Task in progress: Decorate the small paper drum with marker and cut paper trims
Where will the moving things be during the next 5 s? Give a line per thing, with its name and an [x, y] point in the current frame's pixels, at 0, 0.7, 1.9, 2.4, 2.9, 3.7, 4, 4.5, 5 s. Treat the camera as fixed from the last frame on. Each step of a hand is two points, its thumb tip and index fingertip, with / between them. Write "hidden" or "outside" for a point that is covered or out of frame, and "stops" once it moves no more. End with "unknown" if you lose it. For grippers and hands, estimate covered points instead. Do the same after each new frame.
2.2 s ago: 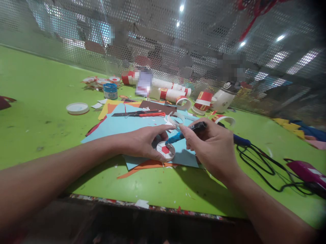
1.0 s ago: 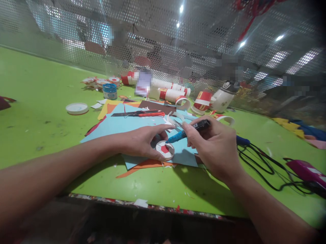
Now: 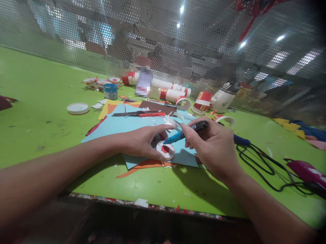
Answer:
right hand: [182, 126]/[186, 134] [180, 128]/[185, 135] [182, 123]/[189, 133] [178, 127]/[186, 136] [176, 131]/[183, 138] [182, 123]/[190, 136] [180, 125]/[188, 136] [179, 126]/[186, 137] [187, 118]/[194, 133]

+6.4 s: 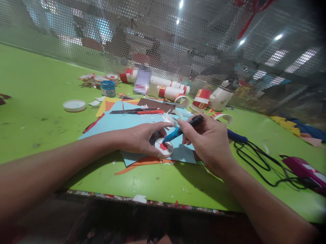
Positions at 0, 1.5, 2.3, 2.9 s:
blue and black marker pen: [182, 129] [182, 129] [181, 129] [190, 127]
right hand: [179, 120]/[186, 132] [179, 121]/[187, 135] [176, 122]/[186, 135] [185, 117]/[197, 133]

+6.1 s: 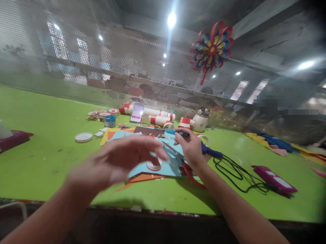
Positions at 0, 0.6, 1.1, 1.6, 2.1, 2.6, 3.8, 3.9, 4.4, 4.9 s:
blue and black marker pen: [178, 134] [180, 128] [179, 138] [167, 141] [164, 146] [164, 147] [163, 148] [162, 148] [163, 148] [166, 148]
right hand: [176, 133]/[176, 131] [181, 119]/[182, 128] [182, 130]/[181, 134] [166, 138]/[167, 139] [163, 145]/[164, 147] [162, 146]/[163, 147] [162, 147]/[163, 148] [161, 148]/[162, 149] [159, 147]/[164, 150] [163, 145]/[167, 149]

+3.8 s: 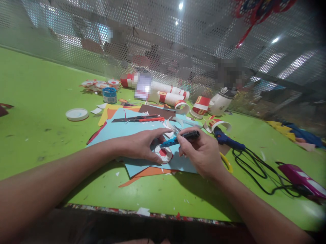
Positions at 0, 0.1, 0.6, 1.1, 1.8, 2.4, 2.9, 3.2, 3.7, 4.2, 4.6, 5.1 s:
right hand: [178, 138]/[179, 139] [177, 139]/[178, 140] [175, 138]/[180, 141] [182, 136]/[186, 141] [177, 138]/[180, 140] [177, 139]/[179, 140] [177, 140]/[177, 140] [184, 135]/[186, 138] [179, 138]/[181, 139] stops

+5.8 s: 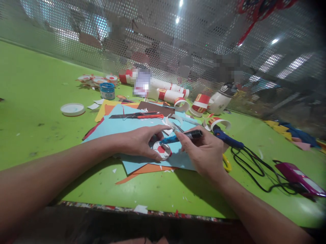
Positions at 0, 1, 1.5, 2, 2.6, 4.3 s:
blue and black marker pen: [180, 138] [195, 129] [197, 124] [196, 124] [196, 121] [118, 76]
left hand: [162, 160]/[172, 129] [163, 159]/[171, 129] [163, 158]/[171, 128] [162, 158]/[170, 129] [162, 158]/[170, 129] [162, 160]/[168, 141]
right hand: [179, 132]/[185, 142] [198, 121]/[198, 127] [208, 113]/[202, 119] [203, 118]/[202, 120] [203, 116]/[201, 117] [112, 65]/[115, 65]

